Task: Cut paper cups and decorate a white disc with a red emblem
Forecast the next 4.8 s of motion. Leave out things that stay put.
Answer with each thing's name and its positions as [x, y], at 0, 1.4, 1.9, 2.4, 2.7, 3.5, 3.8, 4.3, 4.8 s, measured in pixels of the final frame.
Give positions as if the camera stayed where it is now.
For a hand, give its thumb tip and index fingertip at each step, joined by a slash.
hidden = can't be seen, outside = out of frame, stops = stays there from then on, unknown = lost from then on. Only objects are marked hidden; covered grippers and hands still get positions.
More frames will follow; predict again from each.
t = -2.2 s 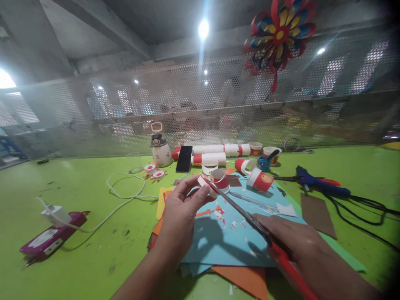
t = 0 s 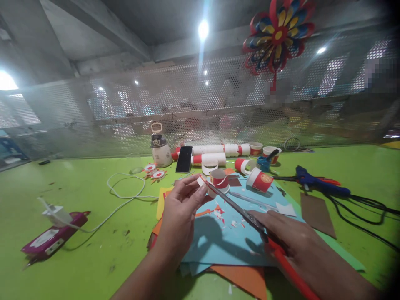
right hand: [259, 233]/[244, 224] [265, 234]/[245, 225] [268, 234]/[247, 216] [262, 237]/[242, 221] [258, 238]/[240, 218] [264, 234]/[243, 221] [267, 232]/[247, 215] [271, 234]/[247, 216] [274, 234]/[249, 217]

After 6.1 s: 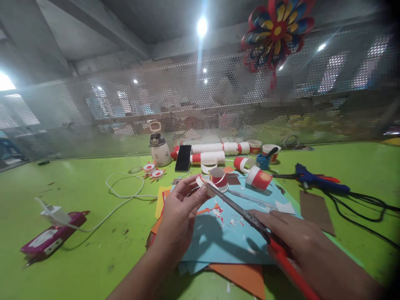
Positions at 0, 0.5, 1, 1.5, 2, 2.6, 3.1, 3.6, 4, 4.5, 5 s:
right hand: [264, 236]/[247, 222] [269, 235]/[247, 216] [269, 235]/[248, 220] [262, 238]/[246, 227] [265, 236]/[248, 230] [273, 234]/[247, 219] [264, 235]/[247, 226] [266, 235]/[250, 225] [265, 235]/[246, 224] [261, 237]/[246, 219] [269, 234]/[246, 220]

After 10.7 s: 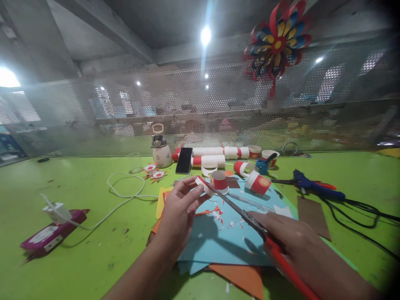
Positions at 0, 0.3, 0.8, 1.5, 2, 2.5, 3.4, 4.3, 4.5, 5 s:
right hand: [265, 235]/[244, 228] [267, 234]/[244, 219] [264, 235]/[242, 219] [253, 237]/[236, 219] [255, 237]/[237, 222] [253, 240]/[235, 228] [258, 242]/[238, 224] [258, 235]/[239, 223] stops

